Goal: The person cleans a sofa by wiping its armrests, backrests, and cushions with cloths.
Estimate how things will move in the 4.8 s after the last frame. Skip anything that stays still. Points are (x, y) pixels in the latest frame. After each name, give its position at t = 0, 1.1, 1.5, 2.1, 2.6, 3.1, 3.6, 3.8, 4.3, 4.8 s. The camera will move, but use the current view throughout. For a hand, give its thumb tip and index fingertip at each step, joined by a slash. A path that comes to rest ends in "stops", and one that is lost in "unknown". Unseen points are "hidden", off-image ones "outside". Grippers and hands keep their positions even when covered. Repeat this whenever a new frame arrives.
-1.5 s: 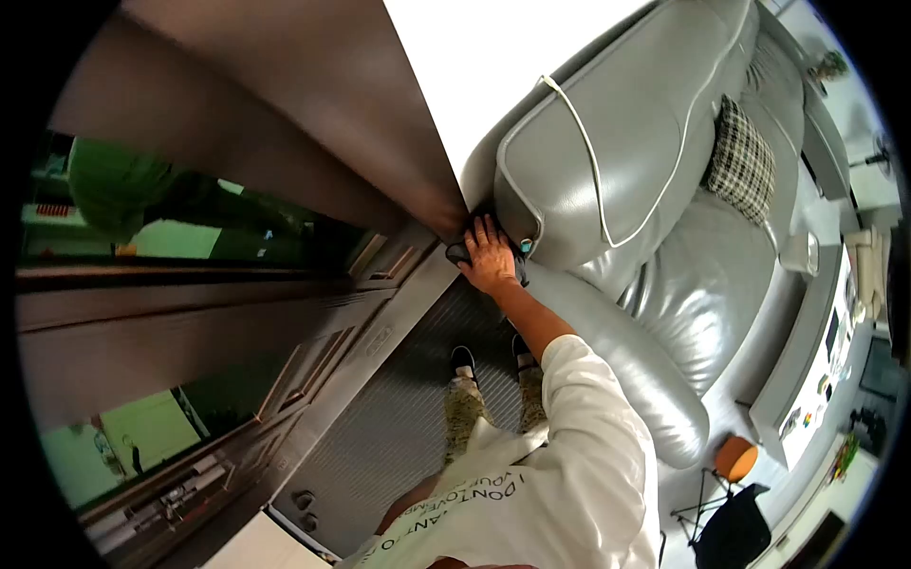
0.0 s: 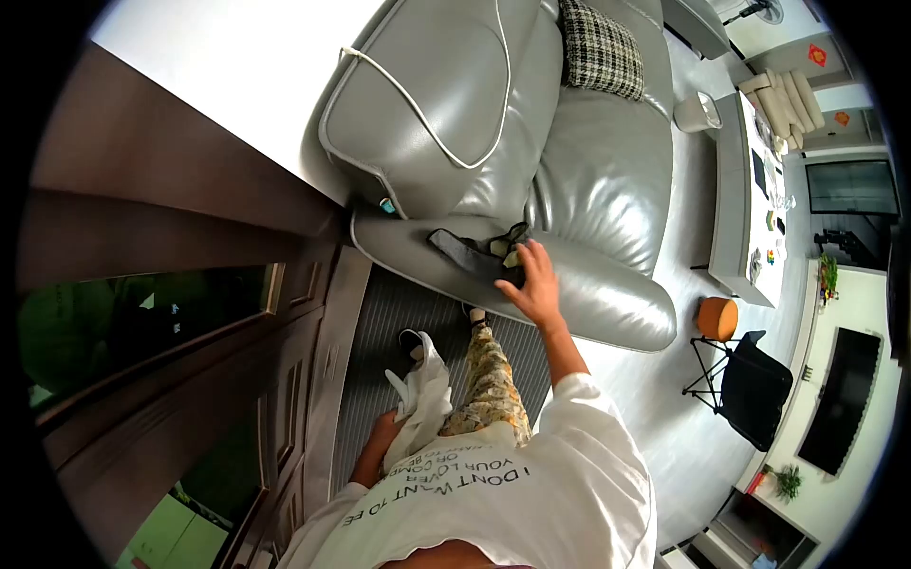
dark gray and green cloth: (484, 255) (611, 271) (668, 279) (415, 233) (636, 267) (581, 306) (664, 314) (601, 301) (345, 230) hidden
white cloth: (420, 395) (495, 376) (567, 367) (468, 370) (450, 380) (490, 375) (506, 388) (470, 389) (308, 341) (328, 236)
left hand: (414, 417)/(412, 410) (490, 405)/(481, 398) (558, 389)/(547, 380) (458, 398)/(449, 391) (429, 404)/(426, 394) (471, 393)/(468, 383) (485, 406)/(481, 398) (451, 401)/(445, 393) (294, 360)/(300, 360) (321, 234)/(312, 224)
right hand: (508, 279)/(523, 250) (622, 293)/(631, 277) (663, 289)/(670, 289) (430, 264)/(427, 240) (626, 280)/(636, 277) (595, 312)/(600, 299) (648, 325)/(659, 324) (575, 316)/(593, 309) (340, 261)/(338, 251) (376, 258)/(368, 252)

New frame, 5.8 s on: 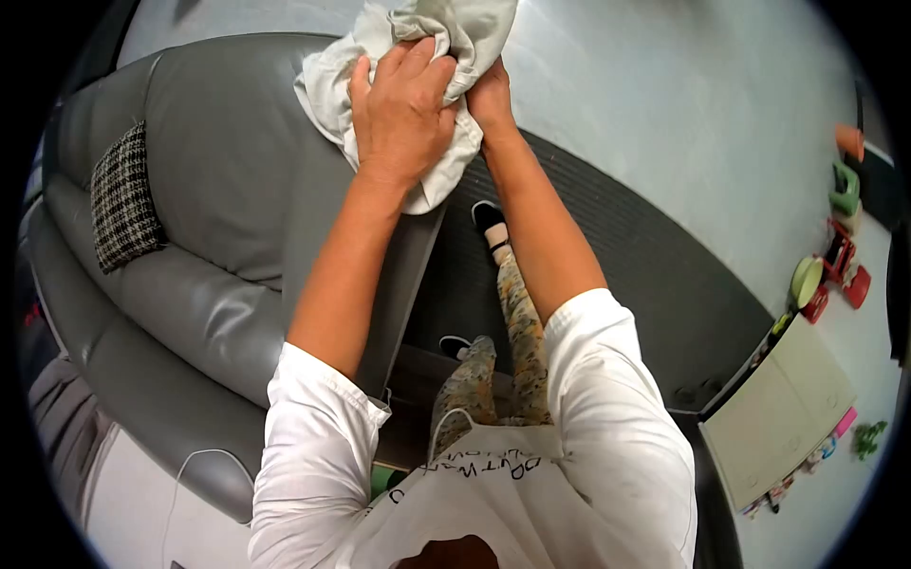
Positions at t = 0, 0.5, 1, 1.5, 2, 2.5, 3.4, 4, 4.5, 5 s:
dark gray and green cloth: hidden hidden hidden outside (308, 51) (271, 414) hidden (117, 319) (119, 472) (87, 405)
white cloth: (406, 88) (353, 382) (312, 336) (411, 73) (294, 312) (318, 446) (248, 560) (210, 541) (142, 485) (109, 455)
white charging cable: (214, 451) (214, 451) (214, 451) (214, 451) (214, 451) (214, 451) (129, 528) (164, 542) stops
left hand: (441, 99)/(450, 66) (356, 410)/(347, 401) (298, 349)/(286, 333) (408, 69)/(417, 40) (309, 353)/(293, 340) (330, 454)/(320, 451) outside/(269, 568) (230, 543)/(216, 544) (139, 485)/(135, 481) (112, 455)/(107, 452)
right hand: (471, 55)/(461, 45) (374, 401)/(383, 386) (405, 272)/(394, 276) (452, 65)/(445, 67) (324, 82)/(306, 56) (286, 427)/(273, 409) unknown

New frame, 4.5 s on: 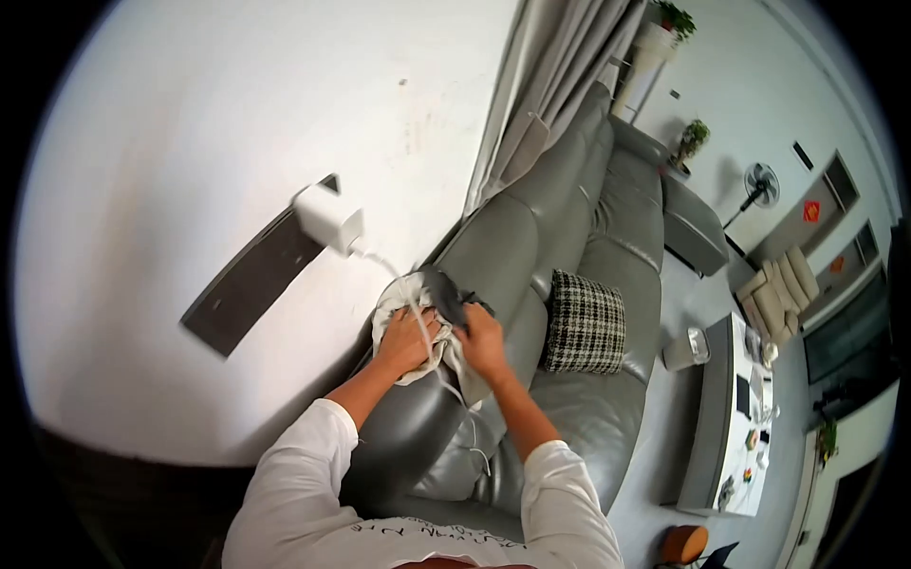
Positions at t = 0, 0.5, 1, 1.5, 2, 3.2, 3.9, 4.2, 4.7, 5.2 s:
dark gray and green cloth: (451, 300) (479, 219) (483, 221) (384, 355) (380, 480) (541, 250) (462, 402) (487, 248) (517, 283) (423, 467)
white cloth: (427, 337) (456, 270) (458, 271) (343, 463) (328, 520) (366, 402) (369, 409) (377, 404) stops
left hand: (431, 337)/(433, 327) (457, 282)/(460, 269) (455, 282)/(460, 270) (335, 486)/(338, 469) (298, 532)/(296, 515) (364, 409)/(350, 382) (345, 415)/(334, 385) (358, 409)/(350, 381) (362, 415)/(352, 391) (362, 413)/(359, 388)
right hand: (462, 325)/(475, 305) (485, 221)/(489, 213) (484, 217)/(486, 213) (383, 361)/(385, 346) (341, 513)/(328, 501) (541, 260)/(537, 267) (448, 398)/(458, 377) (495, 249)/(506, 235) (515, 302)/(523, 298) (413, 477)/(427, 468)

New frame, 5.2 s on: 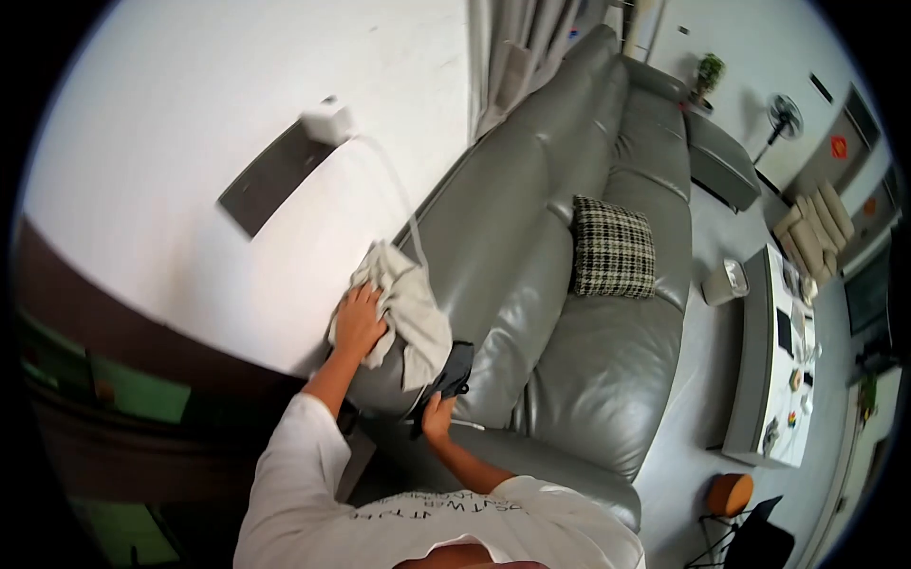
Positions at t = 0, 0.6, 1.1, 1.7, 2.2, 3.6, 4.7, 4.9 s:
dark gray and green cloth: (448, 380) (459, 294) (469, 367) (479, 440) (510, 538) (426, 338) (555, 366) (558, 277)
white cloth: (399, 306) (344, 397) (374, 464) (368, 471) (365, 449) (371, 342) (531, 181) (508, 260)
left hand: (381, 317)/(378, 293) (335, 414)/(329, 400) (360, 478)/(362, 465) (349, 473)/(349, 467) (354, 445)/(355, 433) (369, 345)/(359, 320) (526, 186)/(535, 183) (507, 273)/(509, 274)
right hand: (438, 390)/(454, 383) (458, 324)/(470, 323) (404, 431)/(390, 433) (495, 441)/(485, 434) (505, 535)/(501, 534) (420, 374)/(417, 352) (556, 362)/(554, 364) (549, 283)/(555, 287)

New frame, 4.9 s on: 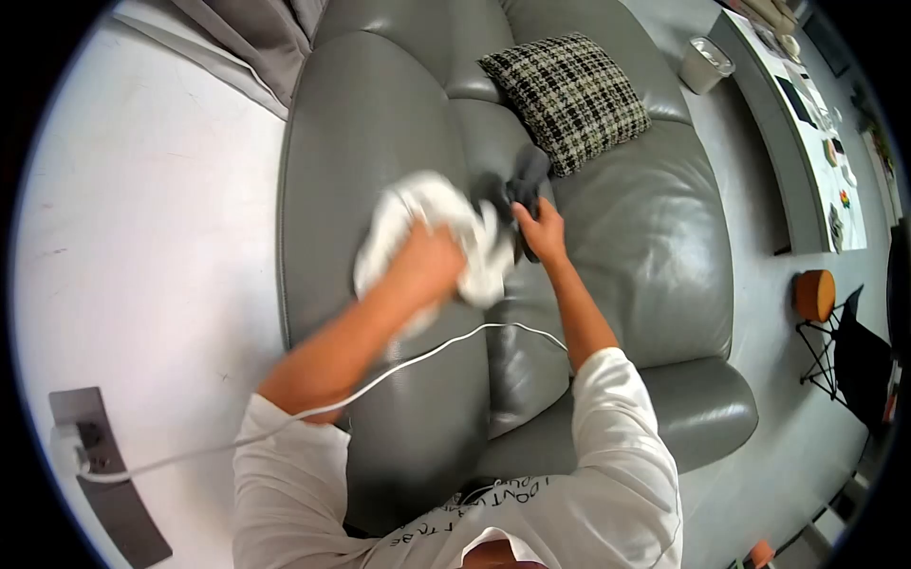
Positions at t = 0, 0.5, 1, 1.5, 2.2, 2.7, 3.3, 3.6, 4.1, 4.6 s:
dark gray and green cloth: (525, 193) (505, 340) (448, 76) (535, 163) (546, 241) (490, 212) (553, 341) (491, 362) (489, 436) (471, 458)
white cloth: (431, 245) (384, 278) (375, 294) (352, 285) (348, 274) (349, 277) (346, 278) (347, 282) (353, 284) (361, 265)
left hand: (444, 266)/(447, 263) (351, 304)/(333, 270) (351, 304)/(323, 277) (326, 298)/(304, 272) (319, 300)/(299, 269) (317, 297)/(302, 268) (324, 293)/(312, 266) (325, 294)/(313, 267) (325, 290)/(311, 263) (314, 282)/(305, 256)
right hand: (517, 211)/(528, 208) (499, 359)/(504, 356) (458, 107)/(459, 97) (532, 169)/(532, 161) (537, 242)/(549, 235) (490, 235)/(496, 217) (538, 354)/(552, 354) (481, 371)/(490, 366) (479, 449)/(470, 437) (472, 458)/(466, 440)

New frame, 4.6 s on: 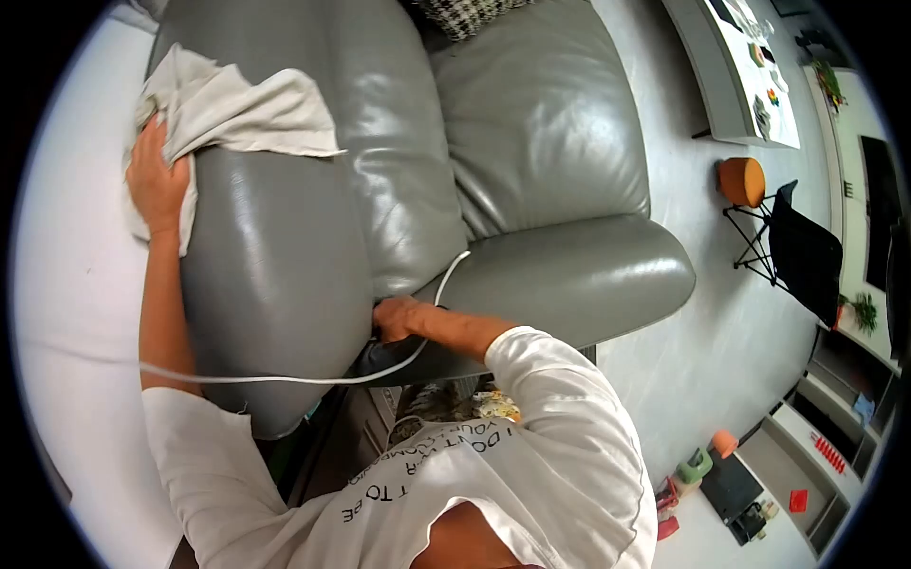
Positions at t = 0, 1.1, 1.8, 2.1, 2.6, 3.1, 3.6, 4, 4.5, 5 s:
dark gray and green cloth: (387, 344) (442, 80) (459, 189) (470, 219) (481, 222) (575, 218) (620, 211) (561, 179) (629, 196) (570, 162)
white cloth: (221, 117) (218, 127) (221, 123) (226, 119) (213, 146) (426, 318) (500, 227) (525, 228) (686, 231) (575, 274)
left hand: (175, 148)/(164, 118) (165, 149)/(150, 123) (166, 147)/(156, 121) (167, 147)/(155, 119) (145, 195)/(124, 182) (443, 358)/(423, 346) (489, 227)/(486, 228) (529, 227)/(521, 222) (699, 228)/(696, 223) (585, 266)/(576, 263)
right hand: (387, 343)/(377, 325) (452, 77)/(449, 62) (464, 210)/(461, 201) (484, 241)/(466, 237) (505, 234)/(496, 233) (607, 219)/(590, 217) (649, 214)/(636, 203) (582, 186)/(564, 176) (641, 191)/(634, 198) (588, 161)/(574, 160)

